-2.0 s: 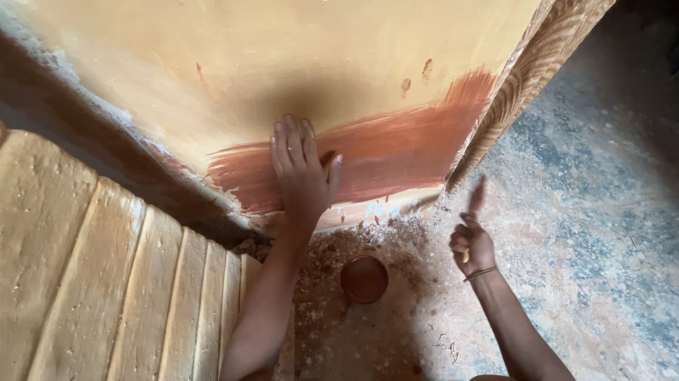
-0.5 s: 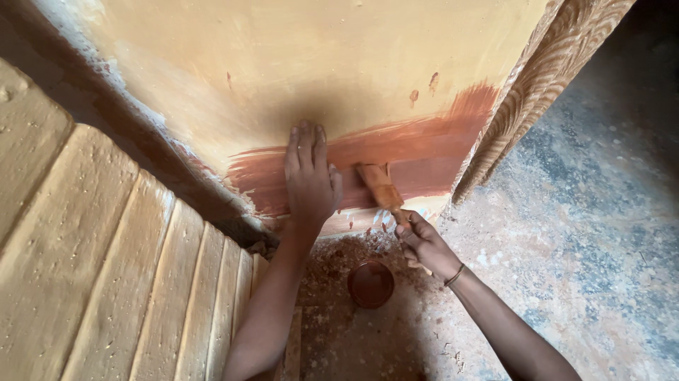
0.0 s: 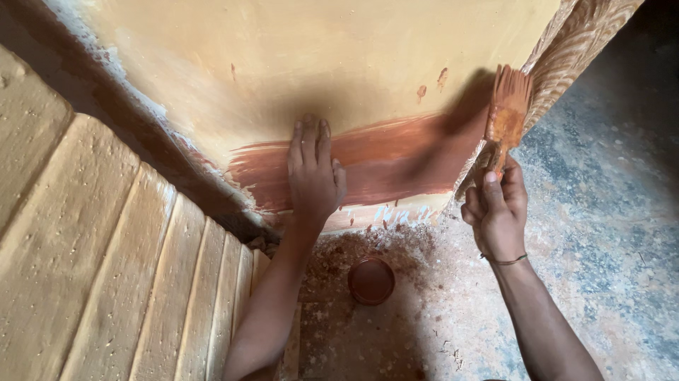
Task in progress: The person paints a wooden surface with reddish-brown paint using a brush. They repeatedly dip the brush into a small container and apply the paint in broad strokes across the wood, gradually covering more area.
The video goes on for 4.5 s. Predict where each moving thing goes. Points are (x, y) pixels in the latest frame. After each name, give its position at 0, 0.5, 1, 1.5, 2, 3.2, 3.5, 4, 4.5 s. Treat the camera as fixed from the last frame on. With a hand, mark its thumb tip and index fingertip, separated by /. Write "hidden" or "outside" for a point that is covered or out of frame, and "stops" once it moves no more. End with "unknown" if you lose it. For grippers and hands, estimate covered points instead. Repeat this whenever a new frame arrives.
wide paintbrush with wooden handle: (504, 132) (400, 213) (486, 85) (377, 222) (407, 113) (391, 169) (377, 223) (393, 278) (388, 269)
left hand: (331, 159)/(322, 122) (331, 161)/(319, 121) (330, 162)/(319, 121) (327, 161)/(317, 120) (325, 162)/(318, 120) (313, 159)/(317, 117) (315, 160)/(318, 117) (328, 158)/(314, 118) (320, 156)/(317, 118)
right hand: (492, 173)/(491, 157) (403, 235)/(399, 229) (476, 140)/(474, 110) (388, 235)/(379, 229) (423, 163)/(417, 158) (393, 199)/(398, 178) (385, 246)/(385, 226) (413, 298)/(407, 285) (405, 286)/(403, 278)

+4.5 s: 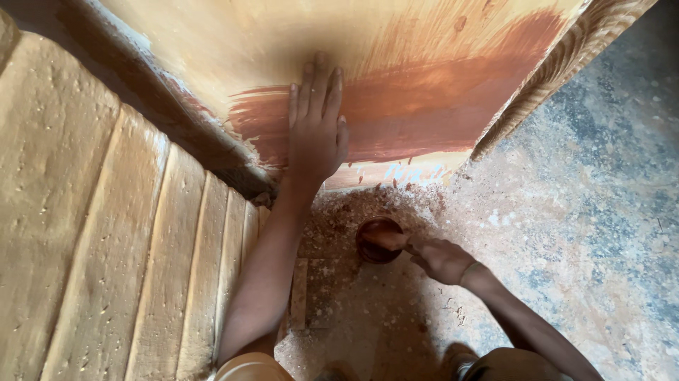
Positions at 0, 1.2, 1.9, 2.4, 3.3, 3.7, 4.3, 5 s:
wide paintbrush with wooden handle: (397, 241) (345, 135) (405, 113) (323, 180) (344, 164) (500, 144) (369, 175) (386, 173)
left hand: (336, 116)/(336, 69) (255, 88)/(238, 51) (262, 90)/(232, 51) (264, 94)/(235, 54) (284, 85)/(236, 53) (286, 83)/(238, 52) (327, 93)/(283, 54) (328, 96)/(288, 53)
right hand: (414, 259)/(412, 250) (372, 162)/(363, 152) (414, 150)/(411, 129) (326, 190)/(317, 171) (365, 191)/(360, 176) (496, 172)/(500, 157) (386, 201)/(380, 185) (402, 210)/(400, 186)

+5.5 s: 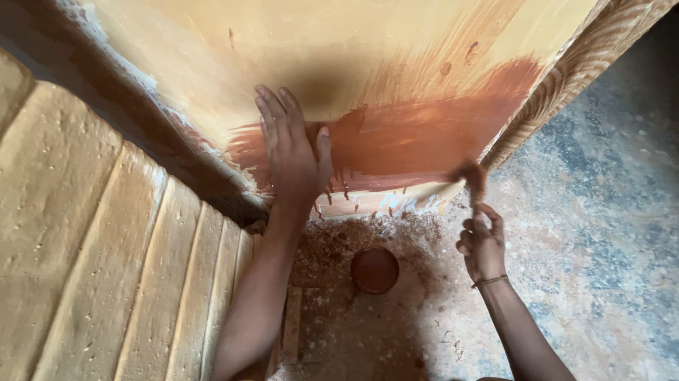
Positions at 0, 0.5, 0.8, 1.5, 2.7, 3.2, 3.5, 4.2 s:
wide paintbrush with wooden handle: (476, 193) (370, 202) (405, 196) (361, 203) (327, 212) (483, 184) (473, 169) (403, 151)
left hand: (323, 129)/(282, 89) (324, 133)/(285, 93) (320, 133)/(284, 93) (317, 131)/(281, 93) (311, 127)/(283, 91) (308, 128)/(289, 94) (292, 118)/(289, 93) (294, 104)/(274, 66)
right hand: (473, 220)/(476, 205) (382, 231)/(377, 215) (416, 224)/(414, 207) (382, 234)/(375, 223) (339, 230)/(333, 216) (483, 206)/(480, 194) (465, 194)/(469, 181) (428, 184)/(416, 169)

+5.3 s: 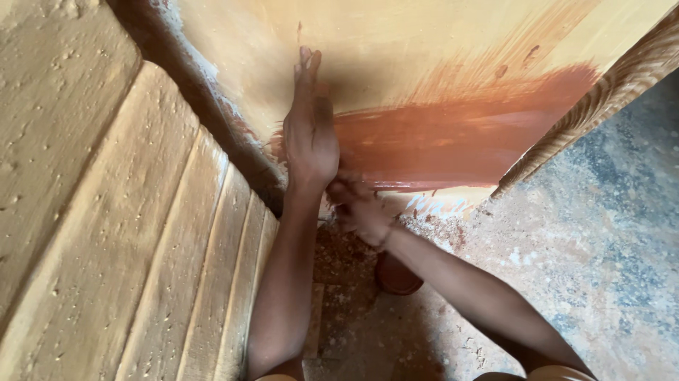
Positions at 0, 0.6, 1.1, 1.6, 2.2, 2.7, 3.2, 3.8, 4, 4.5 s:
wide paintbrush with wooden handle: (339, 182) (374, 149) (325, 207) (416, 144) (466, 210) (432, 213) (492, 211) (456, 211) (503, 218) (460, 210)
left hand: (318, 87)/(313, 52) (319, 83)/(304, 50) (325, 85)/(303, 50) (341, 89)/(310, 50) (405, 151)/(394, 107) (409, 148)/(393, 108) stops
right hand: (337, 191)/(327, 174) (378, 196)/(385, 163) (325, 228)/(324, 209) (441, 198)/(439, 162) (467, 235)/(468, 220) (436, 234)/(432, 223) (489, 231)/(488, 221) (455, 234)/(456, 220) (493, 231)/(495, 226) (458, 232)/(458, 220)

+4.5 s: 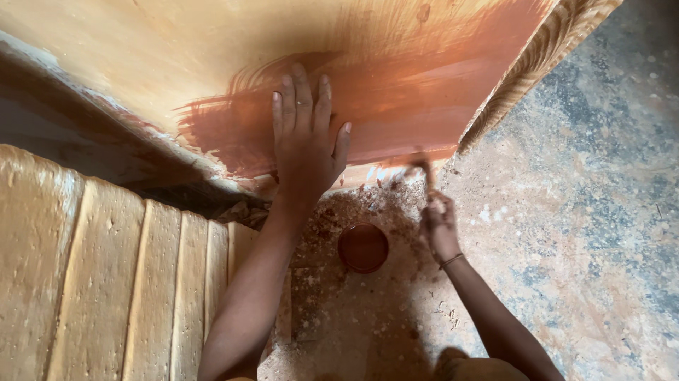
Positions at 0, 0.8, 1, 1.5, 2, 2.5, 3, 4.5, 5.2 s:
wide paintbrush with wooden handle: (429, 183) (456, 183) (448, 181) (472, 183) (396, 187) (406, 185) (384, 246) (451, 185) (392, 188)
left hand: (346, 123)/(323, 79) (386, 182)/(369, 140) (400, 218)/(383, 178) (366, 215)/(344, 183) (330, 209)/(309, 182) (315, 211)/(299, 183) (302, 209)/(286, 181) (298, 200)/(279, 177) (298, 202)/(276, 178)
right hand: (428, 207)/(428, 194) (447, 205)/(449, 193) (441, 203)/(442, 193) (462, 200)/(465, 191) (402, 217)/(400, 194) (404, 219)/(408, 196) (411, 261)/(394, 245) (454, 207)/(455, 194) (404, 204)/(398, 188)

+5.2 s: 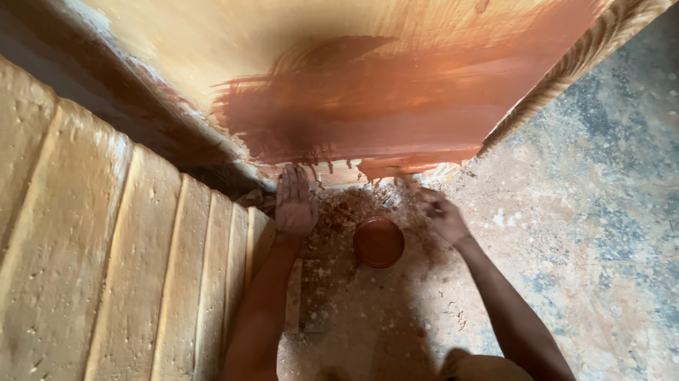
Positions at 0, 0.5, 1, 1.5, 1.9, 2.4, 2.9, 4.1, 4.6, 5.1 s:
wide paintbrush with wooden handle: (412, 189) (447, 189) (470, 189) (412, 197) (442, 201) (403, 196) (493, 195) (380, 188) (332, 186) (393, 184)
left hand: (317, 193)/(297, 168) (317, 193)/(298, 167) (317, 192)/(298, 166) (319, 193)/(299, 166) (318, 193)/(298, 167) (321, 193)/(301, 166) (321, 192)/(300, 165) (290, 186)/(270, 173) (271, 193)/(259, 180) (278, 193)/(267, 181)
right hand: (423, 207)/(418, 189) (446, 208)/(447, 199) (472, 209)/(474, 198) (425, 222)/(418, 205) (456, 213)/(453, 201) (416, 218)/(411, 204) (485, 213)/(491, 206) (388, 209)/(386, 195) (335, 208)/(337, 195) (398, 202)/(402, 194)

